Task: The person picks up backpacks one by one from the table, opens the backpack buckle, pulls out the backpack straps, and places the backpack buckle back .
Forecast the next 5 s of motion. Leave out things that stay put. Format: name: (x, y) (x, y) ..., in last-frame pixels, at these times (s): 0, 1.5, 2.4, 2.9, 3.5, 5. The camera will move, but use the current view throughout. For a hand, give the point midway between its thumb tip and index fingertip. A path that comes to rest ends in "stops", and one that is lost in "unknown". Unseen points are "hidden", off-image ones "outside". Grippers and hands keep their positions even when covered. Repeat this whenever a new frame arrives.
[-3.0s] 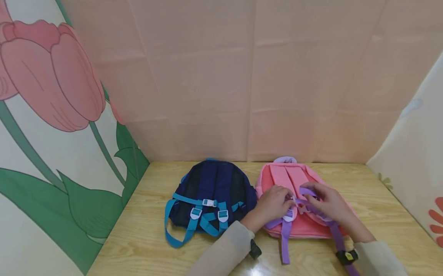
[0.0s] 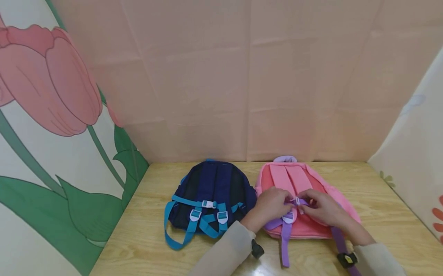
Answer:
purple chest strap with buckle: (299, 202) (303, 202) (306, 202) (308, 203) (309, 203) (313, 203)
right hand: (307, 204) (313, 204) (318, 205) (321, 206) (323, 206) (330, 205)

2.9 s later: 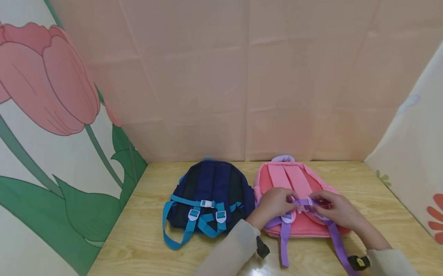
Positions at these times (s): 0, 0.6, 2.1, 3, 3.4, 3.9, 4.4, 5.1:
purple chest strap with buckle: (306, 202) (307, 202) (310, 203) (312, 203) (314, 203) stops
right hand: (319, 205) (320, 205) (328, 205) (326, 206) (330, 205) (331, 204) (334, 205) (338, 206)

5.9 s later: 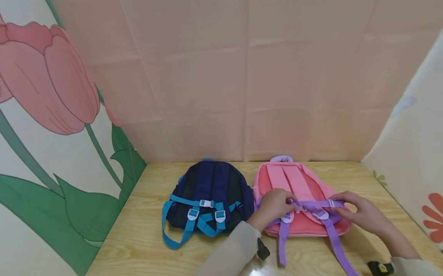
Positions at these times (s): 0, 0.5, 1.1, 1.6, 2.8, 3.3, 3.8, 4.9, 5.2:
left hand: (307, 206) (307, 206) (308, 207) (307, 208) (298, 200) (271, 194) (239, 196) (216, 200) (214, 201)
right hand: (340, 207) (341, 208) (342, 209) (344, 211) (319, 195) (290, 189) (259, 189) (228, 194) (225, 197)

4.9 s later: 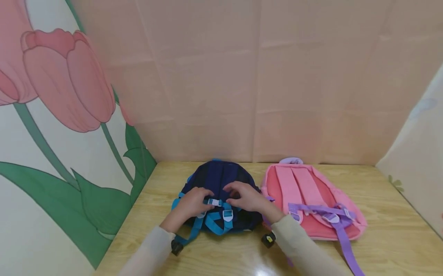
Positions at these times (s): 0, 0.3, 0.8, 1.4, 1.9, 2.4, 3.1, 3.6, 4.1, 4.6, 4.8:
right hand: (234, 196) (231, 200) (227, 202) (225, 205) (225, 205) (226, 204) (226, 204) (226, 204) (227, 205) (223, 201) (221, 200)

